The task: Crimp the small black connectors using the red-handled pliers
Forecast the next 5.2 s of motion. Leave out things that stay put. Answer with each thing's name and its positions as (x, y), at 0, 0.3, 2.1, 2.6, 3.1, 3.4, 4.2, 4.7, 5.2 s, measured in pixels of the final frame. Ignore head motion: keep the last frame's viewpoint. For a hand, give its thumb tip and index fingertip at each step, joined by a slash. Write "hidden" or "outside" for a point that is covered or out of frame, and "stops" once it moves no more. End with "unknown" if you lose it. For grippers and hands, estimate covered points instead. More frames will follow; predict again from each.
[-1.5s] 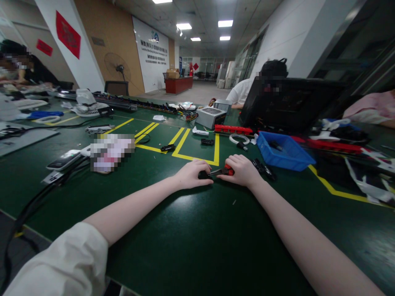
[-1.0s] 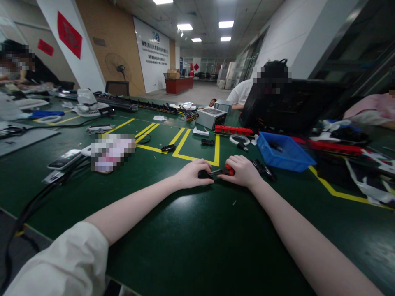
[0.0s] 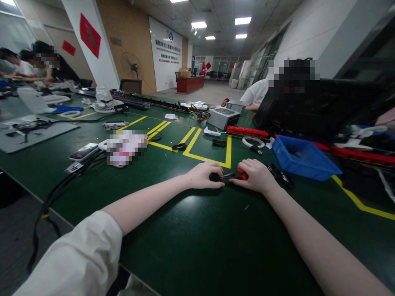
red-handled needle-nose pliers: (237, 175) (236, 174) (239, 178) (239, 178) (239, 178) (240, 182) (257, 192) (260, 198) (263, 197)
small black connector: (215, 177) (215, 175) (211, 175) (212, 177) (212, 179) (213, 180) (216, 176) (222, 175) (224, 179)
left hand: (223, 185)/(220, 180) (224, 184)/(221, 179) (220, 184)/(217, 179) (221, 185)/(219, 180) (222, 187)/(220, 181) (222, 188)/(221, 183) (222, 178)/(225, 173) (220, 178)/(227, 175) (225, 181)/(230, 180)
right hand: (229, 178)/(239, 174) (230, 177)/(240, 173) (237, 181)/(243, 155) unknown

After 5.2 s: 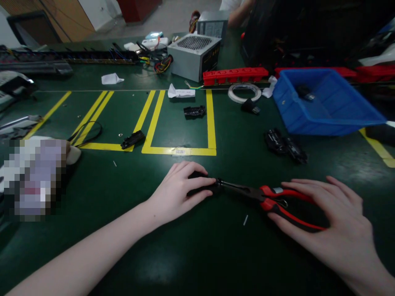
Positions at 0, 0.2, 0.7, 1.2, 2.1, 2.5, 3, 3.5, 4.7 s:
red-handled needle-nose pliers: (267, 198) (266, 200) (264, 201) (267, 205) (267, 209) (266, 209) (265, 212) stops
small black connector: (207, 184) (208, 191) (208, 192) (210, 194) (208, 201) (208, 200) (206, 203) (204, 206) (204, 202)
left hand: (208, 191)/(216, 182) (209, 197)/(217, 187) (208, 197)/(217, 188) (209, 200)/(219, 190) (217, 215)/(213, 194) (217, 214)/(213, 195) (217, 215)/(210, 197) (218, 217)/(208, 203) (214, 213)/(212, 198)
right hand: (274, 209)/(281, 180) (272, 210)/(277, 183) (270, 214)/(276, 189) (274, 217)/(282, 193) (274, 222)/(274, 197) (270, 222)/(271, 194) (269, 225)/(273, 200) (273, 230)/(272, 202) (272, 227)/(272, 198)

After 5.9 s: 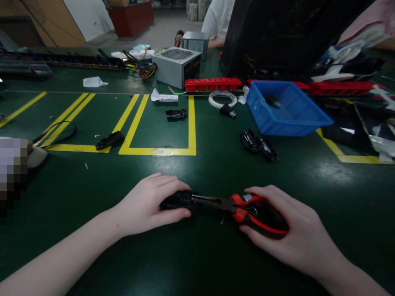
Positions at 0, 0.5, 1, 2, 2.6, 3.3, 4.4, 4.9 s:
red-handled needle-nose pliers: (238, 207) (237, 209) (238, 210) (239, 218) (240, 217) (244, 212) (248, 269) (220, 239)
small black connector: (180, 200) (180, 200) (179, 201) (176, 211) (178, 210) (177, 213) (182, 206) (182, 206)
left hand: (189, 209)/(191, 194) (188, 209)/(191, 193) (188, 210)/(192, 195) (190, 227)/(184, 208) (191, 224)/(186, 201) (189, 221)/(182, 213) outside/(266, 245) (232, 259)/(237, 224)
right hand: (245, 220)/(245, 192) (244, 221)/(245, 192) (244, 225)/(245, 195) (252, 229)/(244, 199) (253, 228)/(243, 199) (254, 220)/(245, 197) (258, 237)/(255, 214) (245, 246)/(243, 216)

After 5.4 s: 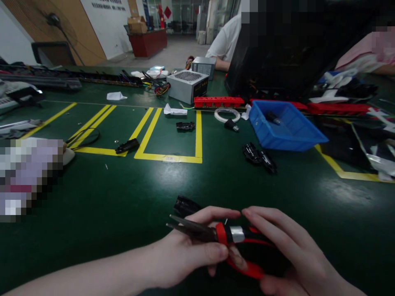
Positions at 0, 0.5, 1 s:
red-handled needle-nose pliers: (225, 240) (218, 235) (217, 236)
right hand: (256, 275)/(243, 213) (237, 270)/(236, 220) (246, 257)/(230, 227)

